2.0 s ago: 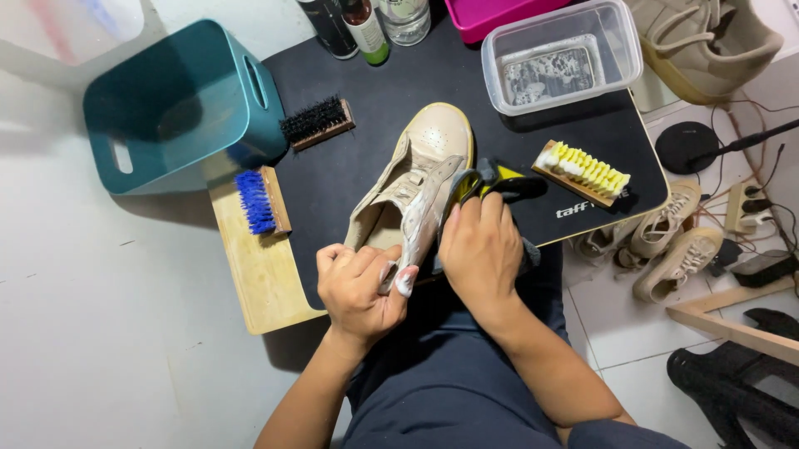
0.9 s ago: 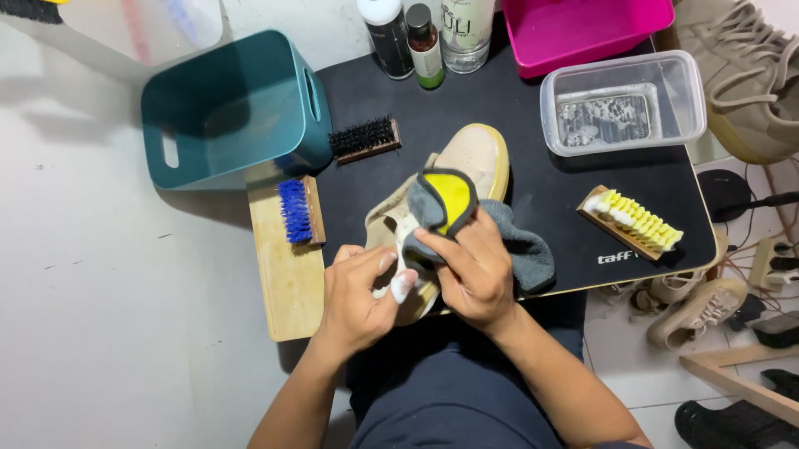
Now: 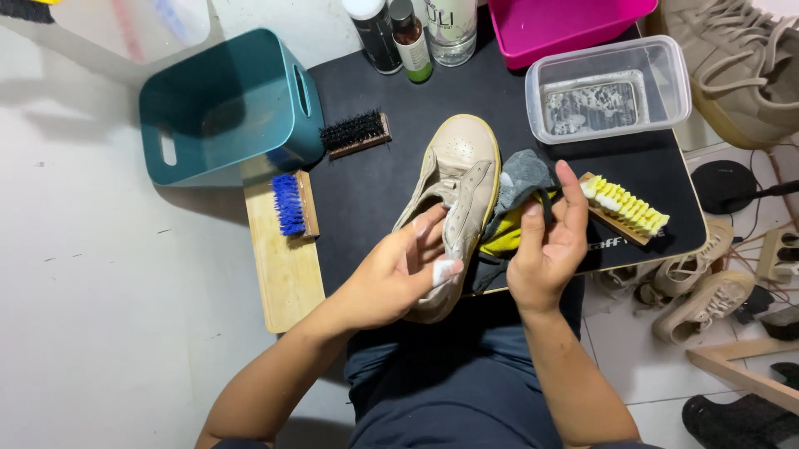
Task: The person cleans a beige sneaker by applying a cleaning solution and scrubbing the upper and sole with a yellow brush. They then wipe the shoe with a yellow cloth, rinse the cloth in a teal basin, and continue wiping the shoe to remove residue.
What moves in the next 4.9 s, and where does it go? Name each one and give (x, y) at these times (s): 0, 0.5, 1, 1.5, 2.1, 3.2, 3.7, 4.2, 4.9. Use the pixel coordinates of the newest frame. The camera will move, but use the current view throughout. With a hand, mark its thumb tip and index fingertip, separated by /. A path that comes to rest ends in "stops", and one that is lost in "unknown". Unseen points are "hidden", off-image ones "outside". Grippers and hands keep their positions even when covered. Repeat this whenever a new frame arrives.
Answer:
beige sneaker without laces: (452, 210) (453, 204) (452, 202) (451, 201) (447, 198) (446, 208) (461, 212) (456, 217) (423, 210)
yellow and grey cloth: (514, 210) (505, 231) (507, 230) (496, 210) (492, 204) (497, 217) (493, 267) (520, 251) (469, 273)
left hand: (466, 265)/(463, 204) (464, 198)/(459, 213) (461, 195)/(473, 199) (463, 198)/(482, 195) (454, 196)/(472, 196) (431, 201)/(468, 186) (439, 187)/(477, 211) (455, 219)/(476, 195) (405, 206)/(424, 180)
right hand: (535, 204)/(565, 166) (464, 244)/(468, 224) (476, 241)/(475, 226) (471, 202)/(484, 179) (459, 215)/(463, 208) (478, 187)/(477, 184) (453, 293)/(446, 283) (484, 248)/(477, 244) (416, 289)/(418, 281)

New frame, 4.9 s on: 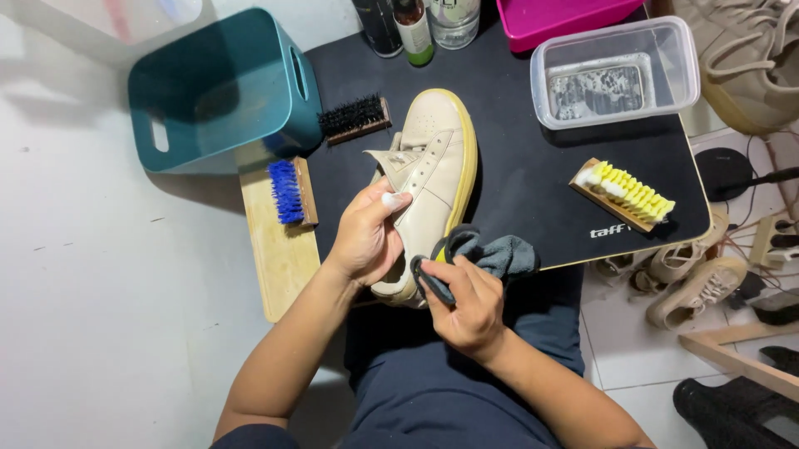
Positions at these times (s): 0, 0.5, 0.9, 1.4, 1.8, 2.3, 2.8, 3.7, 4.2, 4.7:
beige sneaker without laces: (427, 195) (419, 198) (421, 205) (425, 202) (419, 205) (413, 215) (401, 198) (403, 205) (407, 205) (417, 201)
yellow and grey cloth: (474, 259) (457, 308) (521, 238) (415, 209) (426, 289) (454, 302) (442, 281) (473, 207) (524, 266) (436, 320)
left hand: (410, 190)/(428, 164) (408, 206)/(423, 168) (413, 302)/(425, 263) (415, 300)/(414, 290) (398, 291)/(409, 242) (385, 291)/(394, 242) (385, 289)/(394, 239) (407, 290)/(394, 240) (405, 274)/(388, 241) (414, 361)/(418, 357)
right hand: (421, 275)/(423, 267) (430, 336)/(429, 322) (527, 283)/(566, 199) (418, 279)/(402, 230) (423, 332)/(409, 323) (449, 339)/(444, 343) (398, 318)/(407, 310) (462, 198)/(466, 181) (549, 258)/(533, 252) (458, 383)/(431, 298)

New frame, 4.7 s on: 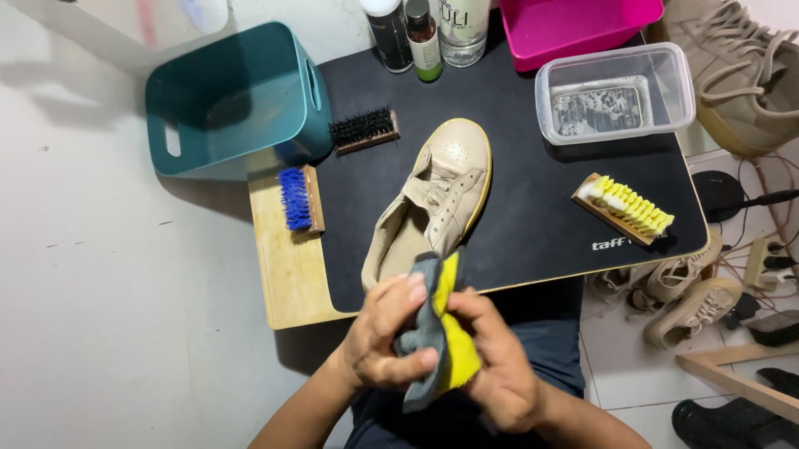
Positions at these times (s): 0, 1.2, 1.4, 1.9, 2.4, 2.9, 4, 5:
yellow and grey cloth: (439, 331) (295, 264) stops
yellow-bristled wooden brush: (623, 210) (660, 235) (647, 243) (584, 220) (501, 214) (424, 261) (419, 240) (461, 170)
left hand: (424, 364)/(430, 358) (458, 258)/(419, 266) (465, 220)/(462, 185) (448, 193)/(444, 171) (442, 181)/(434, 174) (443, 176)/(440, 167) (422, 187)/(421, 193) (348, 140)/(459, 151)
right hand: (471, 382)/(443, 301) (646, 246)/(707, 249) (671, 260)/(688, 219) (649, 226)/(594, 196) (490, 247)/(503, 203) (414, 310)/(402, 285) (401, 278)/(401, 255) (441, 170)/(458, 155)

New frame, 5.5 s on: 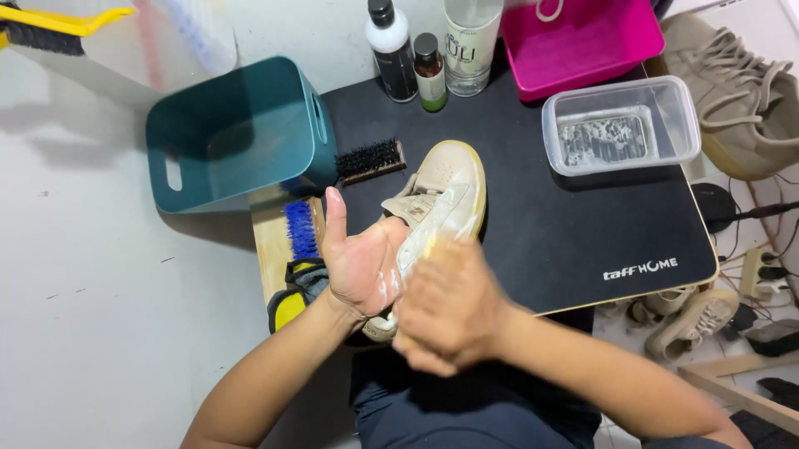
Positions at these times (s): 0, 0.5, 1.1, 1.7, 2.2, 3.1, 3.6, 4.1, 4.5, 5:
beige sneaker without laces: (433, 231) (424, 236) (425, 249) (419, 249) (424, 249) (432, 251) (435, 247) (425, 234) (418, 224) (406, 218)
yellow-bristled wooden brush: (431, 281) (413, 342) (449, 267) (397, 353) (393, 366) (416, 343) (439, 282) (459, 207) (445, 207) (449, 177)
left hand: (333, 186)/(461, 206) (321, 185)/(452, 196) (321, 190)/(457, 200) (321, 195)/(446, 197) (325, 191)/(450, 195) (327, 192)/(460, 203) (328, 195)/(460, 210) (329, 179)/(457, 200) (328, 178)/(449, 183) (311, 171)/(439, 171)
right hand: (394, 339)/(414, 315) (395, 409)/(386, 383) (425, 289)/(449, 260) (365, 394)/(376, 382) (370, 405)/(374, 394) (384, 384)/(395, 371) (418, 330)/(425, 296) (440, 221)/(457, 194) (431, 244)/(441, 214) (424, 178)/(443, 162)

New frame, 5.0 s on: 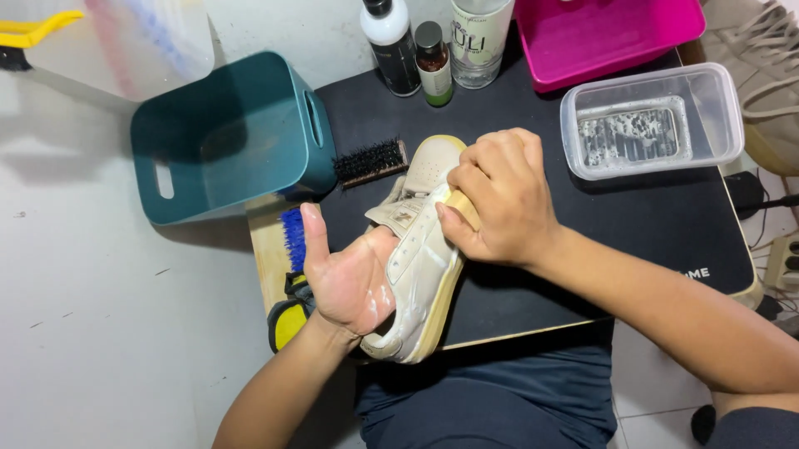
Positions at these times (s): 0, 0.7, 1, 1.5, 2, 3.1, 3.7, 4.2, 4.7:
beige sneaker without laces: (417, 249) (411, 242) (407, 242) (400, 251) (398, 269) (423, 256) (419, 243) (420, 241) (414, 252)
yellow-bristled wooden brush: (464, 202) (413, 282) (388, 335) (407, 295) (443, 201) (470, 193) (436, 272) (446, 269) (450, 213)
left hand: (310, 200)/(453, 194) (286, 208)/(430, 201) (278, 208)/(429, 204) (286, 219)/(427, 210) (279, 219)/(428, 204) (452, 238)/(450, 221) (425, 248)/(432, 212) (420, 245)/(422, 200) (424, 237)/(430, 208)
right hand: (437, 205)/(457, 184) (390, 345)/(398, 314) (351, 408)/(360, 372) (390, 356)/(397, 316) (417, 216)/(437, 187) (448, 194)/(460, 189) (423, 339)/(432, 317) (434, 325)/(446, 297) (435, 238)/(443, 214)

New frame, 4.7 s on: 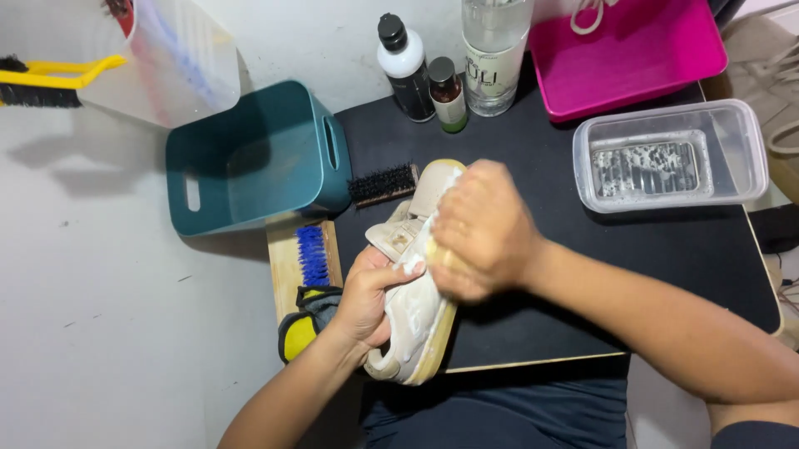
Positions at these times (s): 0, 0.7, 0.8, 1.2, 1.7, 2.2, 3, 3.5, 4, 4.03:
beige sneaker without laces: (417, 272) (424, 277) (427, 285) (427, 283) (424, 282) (439, 298) (438, 296) (441, 298) (441, 306) (441, 307)
yellow-bristled wooden brush: (449, 239) (414, 387) (419, 390) (413, 390) (423, 357) (459, 284) (455, 300) (443, 299) (462, 279) (472, 257)
left hand: (427, 258)/(435, 229) (394, 246)/(405, 247) (388, 236)/(416, 232) (369, 240)/(428, 222) (366, 239)/(431, 217) (388, 236)/(457, 238) (372, 237)/(466, 244) (372, 237)/(466, 248) (373, 242)/(474, 251) (373, 242)/(474, 251)
right hand: (433, 263)/(444, 238) outside/(394, 439) outside/(407, 437) outside/(411, 444) (400, 387)/(423, 339) (446, 293)/(475, 233) (444, 321)/(460, 266) (431, 327)/(454, 259) (442, 307)/(461, 246) (449, 289)/(468, 228)

